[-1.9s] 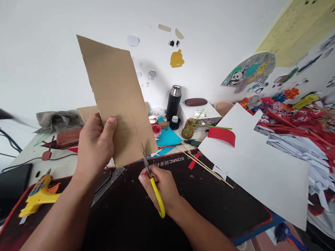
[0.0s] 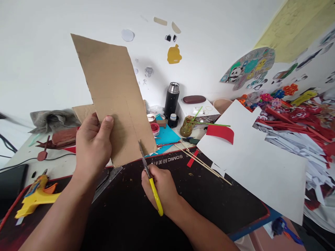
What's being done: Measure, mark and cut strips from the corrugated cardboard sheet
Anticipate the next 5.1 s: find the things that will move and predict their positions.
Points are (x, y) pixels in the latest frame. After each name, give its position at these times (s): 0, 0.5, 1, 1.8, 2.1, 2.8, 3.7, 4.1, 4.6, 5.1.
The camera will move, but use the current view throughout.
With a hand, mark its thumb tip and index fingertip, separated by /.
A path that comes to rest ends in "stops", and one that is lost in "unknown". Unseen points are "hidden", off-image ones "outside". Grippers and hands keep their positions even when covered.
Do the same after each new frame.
brown corrugated cardboard sheet: (116, 100) (117, 101) (116, 100) (120, 99) (121, 101) (121, 101) stops
left hand: (112, 116)/(117, 114) (113, 116)/(116, 114) (112, 116)/(115, 112) (116, 119)/(118, 116) (116, 119)/(119, 116) (117, 119)/(120, 116) (118, 119)/(120, 116) (119, 119)/(120, 116) (117, 120)/(119, 116) (120, 121)/(119, 120)
right hand: (141, 174)/(148, 182) (140, 174)/(143, 183) (134, 180)/(136, 178) (138, 176)/(141, 179) (140, 174)/(144, 181) (143, 173)/(152, 183) (134, 181)/(138, 178) (135, 179)/(138, 177) (130, 184)/(136, 175) (133, 181)/(136, 173)

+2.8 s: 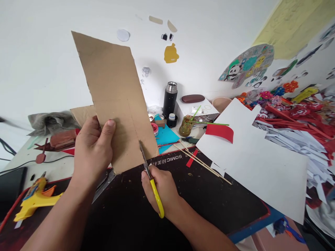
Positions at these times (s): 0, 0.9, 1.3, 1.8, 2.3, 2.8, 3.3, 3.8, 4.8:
brown corrugated cardboard sheet: (117, 102) (118, 102) (118, 101) (118, 100) (119, 100) (119, 113) (126, 109) (129, 111) (127, 105)
left hand: (114, 120)/(117, 117) (114, 120)/(117, 117) (115, 120)/(117, 117) (113, 121)/(116, 117) (116, 122)/(115, 121) (112, 118)/(115, 115) (121, 121)/(122, 122) (125, 124)/(124, 123) (125, 124)/(125, 122)
right hand: (141, 174)/(150, 184) (132, 183)/(136, 179) (133, 180)/(136, 178) (128, 185)/(135, 176) (131, 182)/(135, 174) (128, 187)/(132, 175) (134, 181)/(135, 172) (137, 178)/(138, 177) (144, 172)/(151, 182)

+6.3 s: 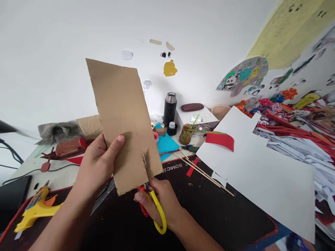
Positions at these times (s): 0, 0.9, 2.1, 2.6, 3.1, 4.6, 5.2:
brown corrugated cardboard sheet: (125, 123) (130, 124) (127, 123) (88, 103) (106, 114) (99, 114) (90, 106)
left hand: (126, 135)/(125, 134) (134, 139)/(130, 139) (129, 137)/(129, 136) (95, 128)/(97, 127) (108, 132)/(106, 129) (103, 130)/(102, 126) (99, 131)/(96, 127)
right hand: (132, 196)/(139, 197) (139, 189)/(147, 198) (138, 190)/(145, 199) unknown

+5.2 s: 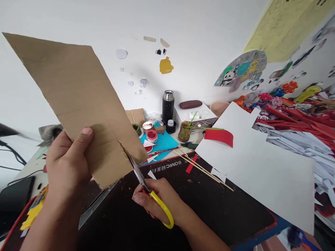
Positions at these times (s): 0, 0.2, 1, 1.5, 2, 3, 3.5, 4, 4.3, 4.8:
brown corrugated cardboard sheet: (85, 106) (81, 109) (103, 114) (90, 112) (109, 130) (133, 159) (28, 99) (90, 123) (90, 119) (96, 117)
scissors with yellow and red handles: (147, 190) (146, 191) (147, 187) (149, 188) (159, 179) (174, 171) (169, 170) (139, 188) stops
left hand: (95, 130)/(93, 126) (90, 128)/(89, 126) (110, 131)/(109, 129) (97, 128)/(95, 126) (106, 132)/(109, 129) (135, 147)/(137, 144) (64, 127)/(69, 123) (83, 128)/(93, 127) (87, 130)/(94, 125) (99, 133)/(102, 134)
right hand: (127, 200)/(135, 202) (124, 205)/(132, 203) (130, 194)/(131, 194) (132, 196)/(132, 193) (143, 178)/(148, 190) (159, 164)/(164, 172) (161, 166)/(154, 170) (125, 197)/(126, 204) (126, 195)/(127, 199) (124, 196)/(125, 192)

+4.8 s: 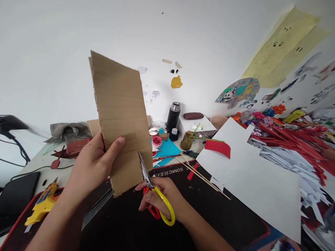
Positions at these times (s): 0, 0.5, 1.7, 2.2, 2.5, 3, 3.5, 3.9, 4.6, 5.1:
brown corrugated cardboard sheet: (122, 121) (132, 132) (136, 128) (138, 128) (138, 128) (141, 125) (138, 131) (143, 133) (145, 131) (144, 127)
scissors with yellow and red handles: (151, 187) (156, 184) (160, 182) (161, 183) (160, 184) (160, 187) (156, 189) (160, 186) (161, 188) (159, 191)
left hand: (126, 135)/(122, 136) (136, 136)/(133, 136) (142, 139)/(135, 138) (143, 140)/(137, 139) (143, 141)/(137, 138) (144, 141)/(139, 139) (141, 141)/(137, 138) (147, 144)/(140, 143) (146, 144)/(139, 142) (144, 144)/(140, 141)
right hand: (141, 192)/(135, 191) (143, 186)/(144, 192) (147, 182)/(156, 191) (148, 183)/(157, 192) (147, 183)/(155, 193) (147, 183)/(152, 194) (141, 192)/(145, 197) (148, 183)/(150, 191) (148, 183)/(150, 198) (146, 187)/(148, 198)

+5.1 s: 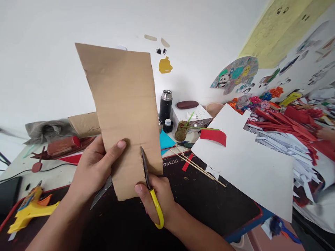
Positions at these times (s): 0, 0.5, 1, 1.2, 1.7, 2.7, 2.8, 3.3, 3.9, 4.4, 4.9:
brown corrugated cardboard sheet: (127, 120) (127, 134) (131, 136) (131, 135) (136, 132) (121, 142) (121, 141) (126, 140) (129, 141) (134, 144) (76, 126)
scissors with yellow and red handles: (150, 188) (147, 187) (150, 185) (151, 184) (152, 187) (149, 191) (150, 190) (152, 188) (151, 191) (150, 192) (147, 204)
left hand: (126, 140)/(125, 136) (128, 141)/(126, 141) (134, 141)/(131, 141) (132, 141)/(130, 139) (136, 140)/(132, 139) (120, 137)/(123, 134) (121, 137)/(122, 135) (125, 138)/(123, 139) (127, 138)/(123, 145) (134, 139)/(131, 139) (75, 124)/(75, 123)
right hand: (134, 186)/(138, 196) (128, 197)/(134, 195) unknown

